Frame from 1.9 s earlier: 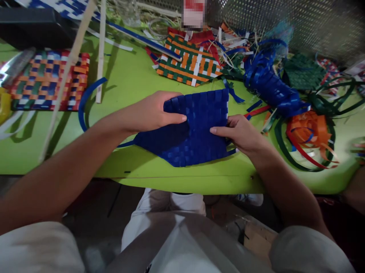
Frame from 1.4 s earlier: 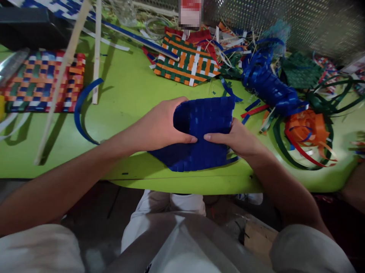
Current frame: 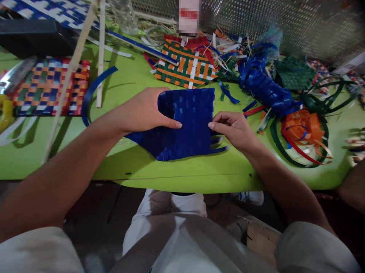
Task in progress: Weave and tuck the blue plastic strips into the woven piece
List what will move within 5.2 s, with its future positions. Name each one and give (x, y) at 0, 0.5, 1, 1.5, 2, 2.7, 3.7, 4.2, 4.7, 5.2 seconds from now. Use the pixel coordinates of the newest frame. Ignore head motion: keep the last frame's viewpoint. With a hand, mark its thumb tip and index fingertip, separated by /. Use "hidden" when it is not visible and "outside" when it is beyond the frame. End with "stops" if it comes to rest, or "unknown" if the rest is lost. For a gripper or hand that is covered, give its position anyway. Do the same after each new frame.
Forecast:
blue woven plastic piece: (179, 125) (179, 125) (180, 126) (184, 124) (176, 123) stops
left hand: (187, 125)/(180, 102) (177, 104)/(172, 87) (179, 126)/(188, 121) (184, 122)/(191, 118) (200, 152)/(202, 137) (198, 151)/(199, 129) (196, 148)/(197, 135) (197, 151)/(198, 137) (190, 135)/(190, 130) (193, 147)/(190, 131)
right hand: (204, 126)/(211, 128) (204, 124)/(210, 128) (212, 132)/(218, 130) (221, 129)/(217, 119) (210, 134)/(209, 138) (200, 135)/(202, 137) (206, 144)/(202, 142) (205, 142)/(203, 142) (210, 135)/(206, 123) (209, 135)/(201, 132)

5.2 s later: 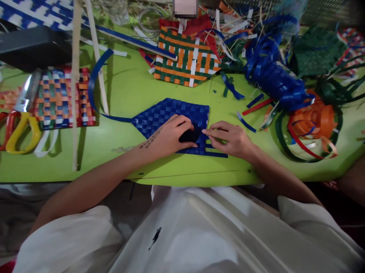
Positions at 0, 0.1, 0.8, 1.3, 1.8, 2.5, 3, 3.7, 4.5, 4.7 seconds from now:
left hand: (195, 146)/(192, 131) (194, 146)/(192, 131) (191, 143)/(191, 131) (191, 143)/(192, 131) (186, 130)/(194, 135) (192, 131)/(194, 138) (193, 129)/(194, 135) (194, 129)/(195, 134) (195, 130)/(196, 135) (194, 130)/(196, 138)
right hand: (210, 137)/(202, 135) (212, 138)/(203, 137) (209, 142)/(203, 142) (206, 141)/(201, 142) (205, 141)/(199, 142) (203, 141)/(200, 142) (204, 142)/(200, 144) (204, 142)/(201, 142) (205, 140)/(202, 140) (204, 140)/(202, 139)

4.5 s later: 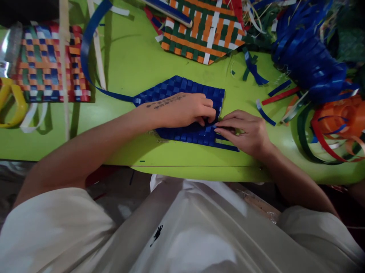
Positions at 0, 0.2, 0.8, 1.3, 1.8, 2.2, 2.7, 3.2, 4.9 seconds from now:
left hand: (206, 117)/(206, 123) (205, 117)/(205, 127) (206, 118)/(204, 126) (206, 118)/(203, 125) (208, 120)/(203, 123) (208, 120)/(203, 124) (201, 127)/(207, 116) (199, 129)/(206, 112) (206, 120)/(205, 122)

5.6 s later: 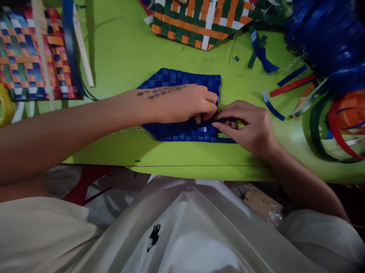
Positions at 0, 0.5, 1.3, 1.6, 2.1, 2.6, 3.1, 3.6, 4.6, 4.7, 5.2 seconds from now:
blue woven plastic piece: (178, 105) (178, 105) (177, 107) (177, 107) (178, 108) (178, 107) (177, 107) (179, 112) (223, 28) (214, 37) (202, 21)
left hand: (201, 115)/(203, 123) (200, 116)/(203, 123) (208, 111)/(204, 118) (198, 125)/(209, 114) (197, 130)/(199, 105) (196, 132)/(198, 106) (197, 133)/(200, 101) unknown
right hand: (212, 123)/(212, 122) (211, 124)/(214, 122) (207, 123)/(209, 123) (213, 126)/(212, 120) (212, 119)/(208, 120) (216, 125)/(210, 125) (216, 119)/(216, 113) (210, 118)/(221, 115) (246, 84)/(240, 73) (244, 89)/(235, 77) (229, 96)/(230, 96)

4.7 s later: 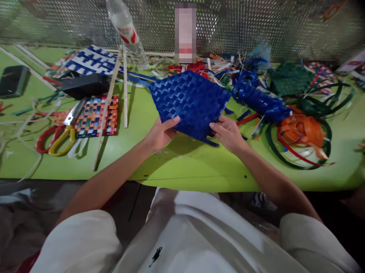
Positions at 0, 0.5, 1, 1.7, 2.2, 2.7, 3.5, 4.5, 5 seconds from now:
blue woven plastic piece: (191, 104) (186, 99) (186, 101) (182, 101) (189, 122) stops
left hand: (179, 115)/(180, 111) (186, 121)/(179, 115) (188, 122)/(180, 122) (187, 121)/(181, 122) (182, 137)/(174, 133) (193, 147)/(195, 140) (192, 146)/(195, 141) (188, 138)/(187, 135) (193, 136)/(190, 138)
right hand: (208, 123)/(206, 118) (205, 127)/(206, 127) (203, 129)/(204, 123) (204, 125)/(207, 120) (202, 138)/(200, 136) (206, 144)/(202, 145) (206, 143)/(199, 144) (200, 145)/(203, 148) (201, 146)/(203, 152)

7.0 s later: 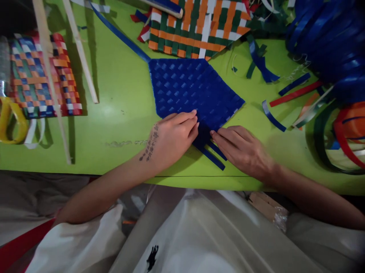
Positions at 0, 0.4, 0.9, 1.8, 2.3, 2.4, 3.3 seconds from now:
left hand: (197, 122)/(201, 119) (197, 122)/(201, 120) (196, 121)/(200, 120) (197, 124)/(199, 118) (198, 134)/(202, 121) (198, 134)/(203, 122) (200, 138)/(202, 127)

